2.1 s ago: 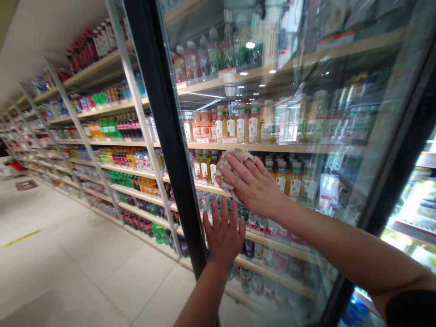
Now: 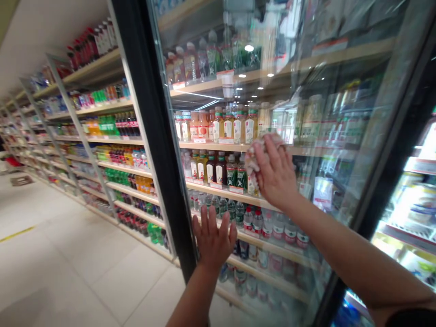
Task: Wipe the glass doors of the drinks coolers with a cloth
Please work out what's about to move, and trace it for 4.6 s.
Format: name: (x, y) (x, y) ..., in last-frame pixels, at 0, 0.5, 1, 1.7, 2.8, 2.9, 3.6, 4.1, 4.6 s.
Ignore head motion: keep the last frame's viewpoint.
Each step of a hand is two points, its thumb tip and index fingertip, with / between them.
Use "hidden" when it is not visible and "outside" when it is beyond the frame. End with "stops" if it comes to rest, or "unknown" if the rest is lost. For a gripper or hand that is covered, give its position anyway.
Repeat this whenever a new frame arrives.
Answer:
pale patterned cleaning cloth: (262, 153) (248, 209) (223, 148) (229, 224) (236, 234) (263, 217) (325, 176) (349, 164) (346, 202)
black-framed glass cooler door: (276, 165) (279, 169) (278, 174) (283, 176) (264, 171) (263, 170) (263, 166) (263, 170) (267, 172)
left hand: (230, 221)/(227, 214) (240, 214)/(233, 194) (227, 160)/(216, 130) (228, 228)/(223, 208) (221, 258)/(217, 255) (228, 254)/(224, 245) (231, 230)/(233, 218) stops
right hand: (255, 172)/(253, 147) (274, 205)/(274, 187) (277, 211)/(284, 196) (277, 211)/(286, 195) (231, 249)/(220, 234) (258, 228)/(251, 215) (308, 186)/(317, 168) (328, 164)/(344, 146) (324, 206)/(337, 191)

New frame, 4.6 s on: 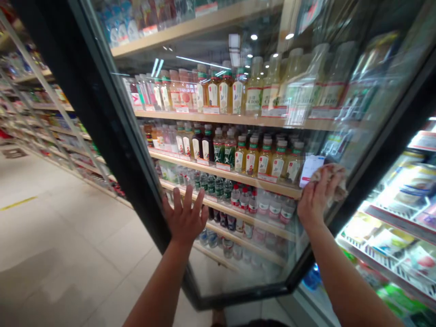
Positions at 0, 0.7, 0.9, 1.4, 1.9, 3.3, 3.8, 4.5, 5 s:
pale patterned cleaning cloth: (330, 182) (328, 202) (311, 198) (312, 184) (297, 186) (273, 182) (251, 152) (334, 137) (341, 164)
left hand: (205, 205)/(203, 191) (204, 209)/(202, 196) (205, 210)/(204, 197) (205, 217)/(201, 203) (205, 220)/(203, 207) (210, 217)/(207, 202) stops
right hand: (306, 185)/(324, 169) (315, 200)/(333, 188) (294, 201)/(310, 186) (291, 192)/(307, 173) (270, 196)/(282, 180) (246, 198)/(246, 179) (225, 176)/(219, 146) (308, 139)/(329, 112) (321, 165)/(344, 146)

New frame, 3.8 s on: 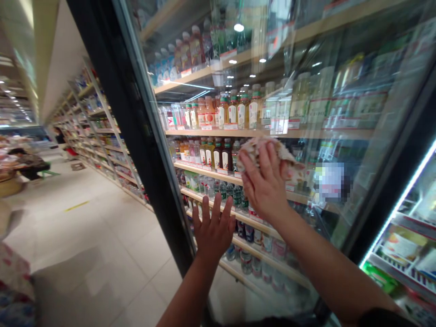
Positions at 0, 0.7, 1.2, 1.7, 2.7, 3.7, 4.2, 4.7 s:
pale patterned cleaning cloth: (266, 158) (340, 144) (354, 169) (318, 194) (235, 226) (217, 200) (213, 212) (212, 221)
left hand: (232, 215)/(231, 199) (231, 214)/(230, 200) (232, 214)/(231, 199) (231, 215)/(230, 200) (236, 262)/(247, 250) (230, 204)/(222, 186) (227, 213)/(224, 198) (225, 223)/(224, 210)
right hand: (246, 178)/(241, 154) (316, 147)/(333, 123) (334, 170)/(355, 152) (298, 197)/(312, 179) (226, 253)/(221, 221) (273, 207)/(282, 192) (268, 206)/(279, 190) (268, 206)/(280, 191)

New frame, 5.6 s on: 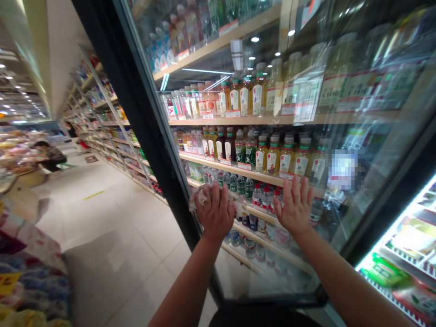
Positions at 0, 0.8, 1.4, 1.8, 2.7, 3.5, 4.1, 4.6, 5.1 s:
pale patterned cleaning cloth: (215, 201) (222, 185) (221, 186) (218, 184) (259, 201) (299, 199) (305, 211) (308, 206) (305, 204)
black-framed glass cooler door: (278, 147) (272, 146) (268, 145) (268, 144) (270, 146) (264, 148) (257, 146) (263, 146) (257, 143)
left hand: (230, 204)/(226, 188) (239, 190)/(234, 171) (240, 192)/(236, 172) (235, 188)/(228, 168) (285, 238)/(266, 206) (242, 210)/(237, 193) (239, 206)/(235, 192) (239, 203)/(236, 189) (237, 202)/(236, 189)

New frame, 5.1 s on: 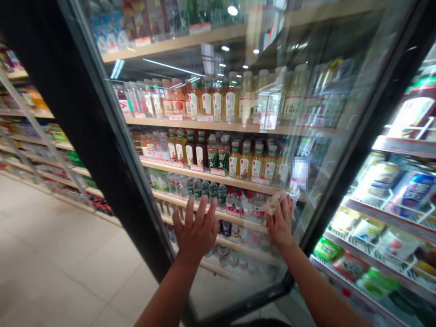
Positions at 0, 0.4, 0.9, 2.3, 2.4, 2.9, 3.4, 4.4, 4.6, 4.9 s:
pale patterned cleaning cloth: (278, 207) (262, 208) (257, 195) (316, 174) (317, 175) (304, 180) (291, 185) (258, 173) (252, 192) (274, 176)
black-framed glass cooler door: (235, 151) (230, 148) (231, 145) (227, 141) (227, 141) (227, 143) (230, 146) (239, 147) (243, 146) (248, 149)
right hand: (271, 213)/(275, 200) (255, 213)/(259, 198) (249, 202)/(251, 186) (303, 179)/(314, 166) (305, 181)/(314, 168) unknown

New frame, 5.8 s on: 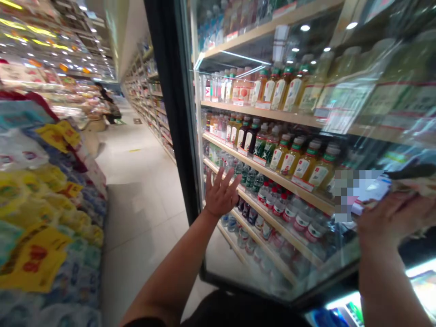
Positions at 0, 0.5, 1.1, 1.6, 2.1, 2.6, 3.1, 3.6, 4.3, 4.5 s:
pale patterned cleaning cloth: (407, 198) (332, 188) (309, 179) (361, 189) (325, 187) (280, 192) (248, 169) (240, 153) (273, 153) (286, 164)
black-framed glass cooler door: (290, 147) (291, 147) (292, 149) (296, 146) (293, 146) (290, 145) (286, 143) (290, 142) (289, 138) (291, 137)
left hand: (235, 190)/(240, 177) (235, 192)/(239, 178) (235, 194)/(240, 180) (235, 191)/(240, 178) (234, 192)/(240, 179) (219, 193)/(223, 179) (221, 193)/(223, 180) (221, 188)/(225, 177) (222, 186)/(223, 173) (221, 185)/(222, 172)
right hand: (394, 194)/(435, 177) (305, 188)/(323, 168) (280, 188)/(289, 168) (328, 190)/(356, 170) (302, 185)/(323, 166) (262, 190)/(267, 174) (231, 174)/(229, 155) (225, 161)/(221, 142) (256, 163)/(257, 142) (270, 168)/(275, 148)

